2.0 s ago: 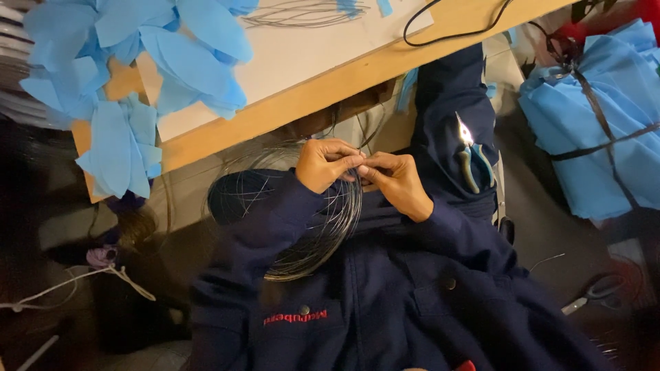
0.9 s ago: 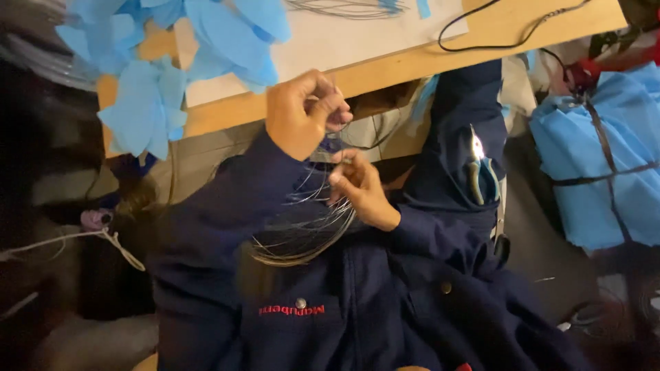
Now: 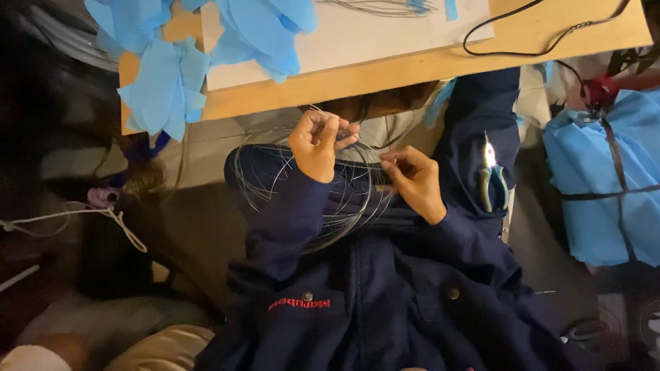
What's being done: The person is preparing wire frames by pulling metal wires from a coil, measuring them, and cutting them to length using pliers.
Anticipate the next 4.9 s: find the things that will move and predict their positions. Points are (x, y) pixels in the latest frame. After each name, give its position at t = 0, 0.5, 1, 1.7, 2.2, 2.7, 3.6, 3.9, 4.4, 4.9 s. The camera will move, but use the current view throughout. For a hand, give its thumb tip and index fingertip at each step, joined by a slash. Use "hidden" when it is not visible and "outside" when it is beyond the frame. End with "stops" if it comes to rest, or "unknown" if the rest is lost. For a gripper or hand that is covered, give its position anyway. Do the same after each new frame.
coil of thin metal wire: (307, 188) (306, 188) (300, 189) (318, 183) (328, 180) (328, 187) (331, 182) stops
blue-handled needle-nose pliers: (491, 171) (491, 171) (491, 171) (491, 171) (491, 171) (491, 171) (417, 201) (417, 210) (405, 197) (402, 194)
left hand: (332, 117)/(332, 124) (331, 123)/(331, 127) (359, 134)/(352, 142) (331, 131)/(333, 136) (351, 147)/(351, 150) (366, 163)/(364, 165) (365, 165)/(366, 168) (366, 166)/(369, 170) (365, 172)/(367, 175) (363, 172)/(362, 176)
right hand: (378, 163)/(378, 157) (376, 165)/(376, 166) (349, 182)/(352, 169) (411, 163)/(410, 147) (416, 168)/(402, 160) (426, 183)/(433, 167) (415, 227)/(412, 218) (422, 236)/(406, 222) (405, 223)/(399, 212) (397, 223)/(398, 212)

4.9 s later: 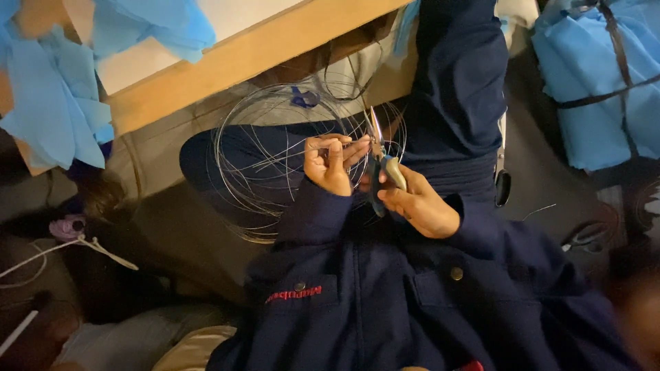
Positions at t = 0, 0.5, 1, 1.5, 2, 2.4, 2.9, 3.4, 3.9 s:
blue-handled needle-nose pliers: (381, 160) (386, 157) (387, 158) (389, 158) (393, 158) (394, 158) (402, 164) (408, 157) (429, 201)
small bunch of short wire lengths: hidden hidden hidden hidden hidden hidden (346, 194) (323, 148) (299, 144)
left hand: (331, 140)/(331, 144) (331, 143)/(332, 146) (333, 145)/(333, 147) (333, 144)/(333, 147) (338, 146)/(339, 150) (341, 145)/(342, 148) (367, 151)/(376, 162) (343, 145)/(350, 153) (326, 136)/(329, 140)
right hand: (380, 195)/(379, 181) (378, 185)/(384, 182) (380, 188)/(387, 178) (381, 189)/(385, 171) (375, 181)/(377, 183) (384, 174)/(386, 187) (391, 186)/(398, 199) (395, 183)/(393, 187) (448, 225)/(446, 224)

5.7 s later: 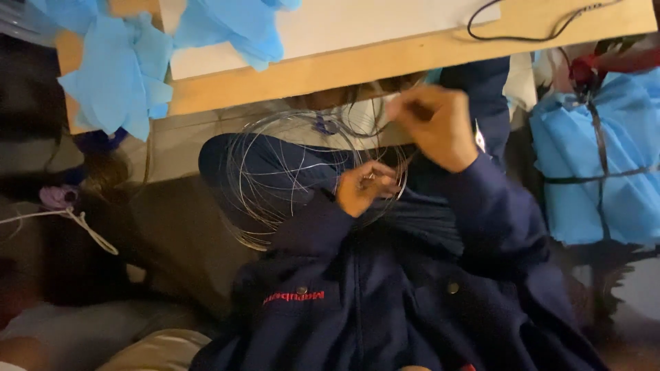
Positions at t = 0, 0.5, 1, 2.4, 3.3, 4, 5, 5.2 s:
coil of thin metal wire: (301, 177) (301, 177) (301, 177) (297, 172) (305, 168) (299, 174) (287, 170) (289, 172)
left hand: (393, 177)/(393, 173) (399, 192)/(397, 163) (378, 177)/(378, 157) (305, 211)/(305, 204) (296, 148)/(294, 155) (350, 218)/(350, 207) (390, 184)/(403, 186) (393, 179)/(407, 178)

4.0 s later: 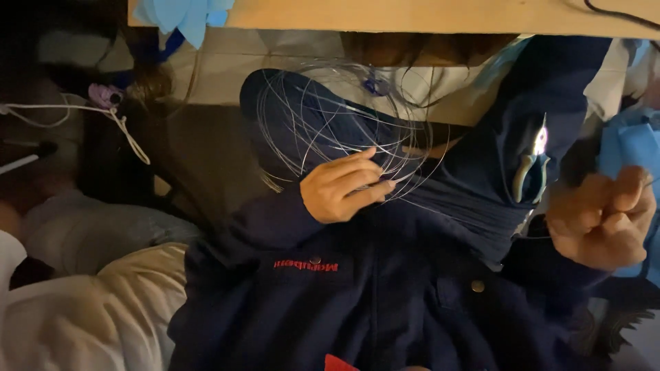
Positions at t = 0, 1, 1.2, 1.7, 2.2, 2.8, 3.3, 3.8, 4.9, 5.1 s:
coil of thin metal wire: (335, 134) (334, 129) (340, 130) (354, 127) (352, 130) (347, 130) (363, 140) (359, 146) stops
left hand: (386, 190)/(390, 179) (436, 163)/(449, 167) (440, 157)/(456, 160) (448, 134)/(464, 135) (438, 129)/(450, 133) (421, 122)/(441, 116) (456, 92)/(465, 72) (467, 90)/(469, 78) (461, 106)/(472, 97) (460, 108)/(472, 97)
right hand: (609, 221)/(622, 205) (458, 138)/(458, 131) (460, 128)/(467, 117) (469, 106)/(475, 97) (469, 102)/(474, 100) (502, 96)/(512, 94) (517, 70)/(524, 66) (499, 105)/(492, 87) (456, 114)/(457, 108) (453, 112)/(453, 107)

